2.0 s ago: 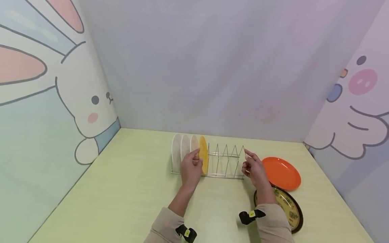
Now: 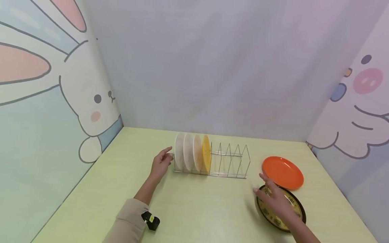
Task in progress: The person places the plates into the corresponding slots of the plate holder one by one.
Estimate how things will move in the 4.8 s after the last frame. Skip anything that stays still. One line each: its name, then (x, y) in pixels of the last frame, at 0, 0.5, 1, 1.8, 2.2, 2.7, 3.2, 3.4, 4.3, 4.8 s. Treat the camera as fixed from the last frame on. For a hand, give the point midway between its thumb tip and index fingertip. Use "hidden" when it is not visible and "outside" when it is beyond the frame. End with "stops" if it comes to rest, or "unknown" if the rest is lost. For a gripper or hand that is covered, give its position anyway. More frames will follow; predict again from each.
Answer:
yellow patterned plate with dark rim: (281, 208) (281, 208) (282, 207) (280, 199) (277, 190) (281, 187) (266, 174) (260, 170) (233, 150) (223, 146)
right hand: (259, 182) (258, 202) (261, 206) (267, 205) (283, 197) (289, 192) (277, 182) (270, 177) (244, 156) (231, 152)

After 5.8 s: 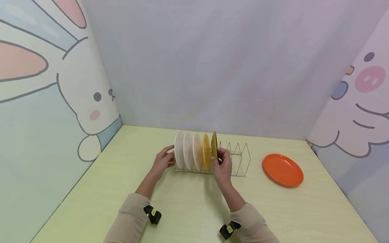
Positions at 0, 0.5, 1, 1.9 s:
right hand: (215, 155) (215, 155) (223, 160) (243, 170)

